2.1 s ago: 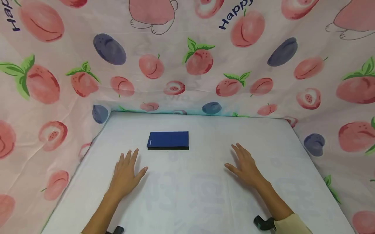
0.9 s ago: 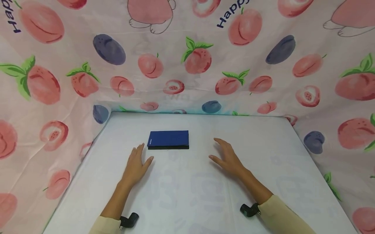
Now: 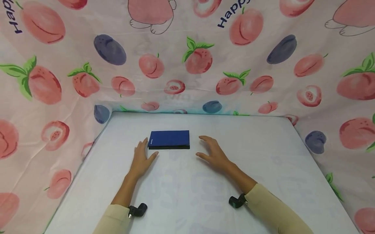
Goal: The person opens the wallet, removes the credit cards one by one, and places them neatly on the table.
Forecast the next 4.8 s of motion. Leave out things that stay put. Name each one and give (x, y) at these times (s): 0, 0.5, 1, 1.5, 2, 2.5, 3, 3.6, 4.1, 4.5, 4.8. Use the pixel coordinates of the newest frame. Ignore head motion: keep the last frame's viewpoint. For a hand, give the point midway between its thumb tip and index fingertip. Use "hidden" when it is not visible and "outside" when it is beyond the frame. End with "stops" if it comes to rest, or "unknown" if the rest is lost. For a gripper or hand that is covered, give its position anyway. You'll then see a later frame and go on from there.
right hand: (199, 145) (191, 144) (186, 139) (185, 139) (185, 139) (185, 137) (187, 128) (189, 125) (178, 136) stops

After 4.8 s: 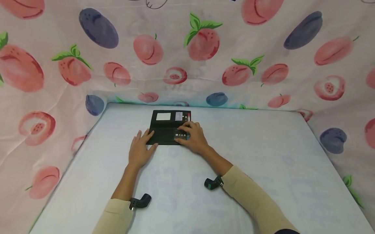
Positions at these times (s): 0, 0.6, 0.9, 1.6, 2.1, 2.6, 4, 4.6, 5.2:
right hand: (177, 134) (178, 134) (178, 134) (177, 135) (179, 136) (183, 135) stops

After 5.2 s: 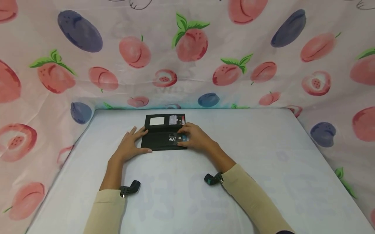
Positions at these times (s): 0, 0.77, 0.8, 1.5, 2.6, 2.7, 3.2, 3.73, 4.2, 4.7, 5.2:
black VIP card: (173, 138) (180, 137) (180, 137) (183, 132) (191, 121) (192, 120) (195, 120) stops
right hand: (178, 139) (186, 135) (186, 135) (189, 131) (198, 120) (198, 119) (201, 119) stops

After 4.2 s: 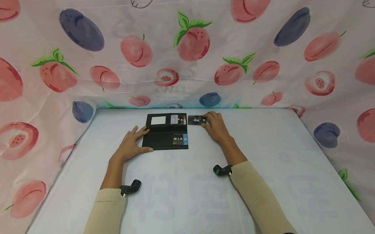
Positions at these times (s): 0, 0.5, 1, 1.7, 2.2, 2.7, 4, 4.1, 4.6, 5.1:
right hand: (203, 120) (202, 121) (203, 120) (199, 119) (190, 126) (180, 132) (178, 139) (178, 139) (180, 139) (182, 139)

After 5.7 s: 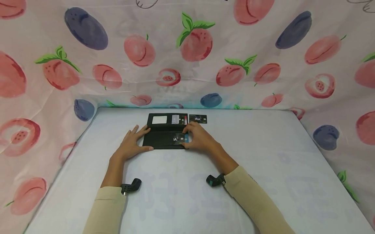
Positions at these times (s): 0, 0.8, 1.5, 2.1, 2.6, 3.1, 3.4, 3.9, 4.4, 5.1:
black VIP card: (177, 138) (178, 139) (181, 138) (184, 137) (189, 131) (192, 125) (194, 124) (199, 122) (202, 122) (205, 121)
right hand: (183, 138) (182, 139) (186, 138) (190, 136) (195, 131) (199, 125) (200, 123) (204, 121) (208, 120) (211, 119)

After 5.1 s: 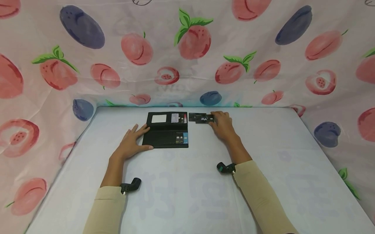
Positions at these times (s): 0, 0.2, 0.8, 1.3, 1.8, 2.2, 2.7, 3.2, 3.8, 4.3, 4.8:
black VIP card: (204, 119) (206, 118) (209, 118) (213, 117) stops
right hand: (211, 117) (212, 116) (215, 116) (219, 115) (222, 115) (223, 115) (221, 117) (211, 117) (203, 122) stops

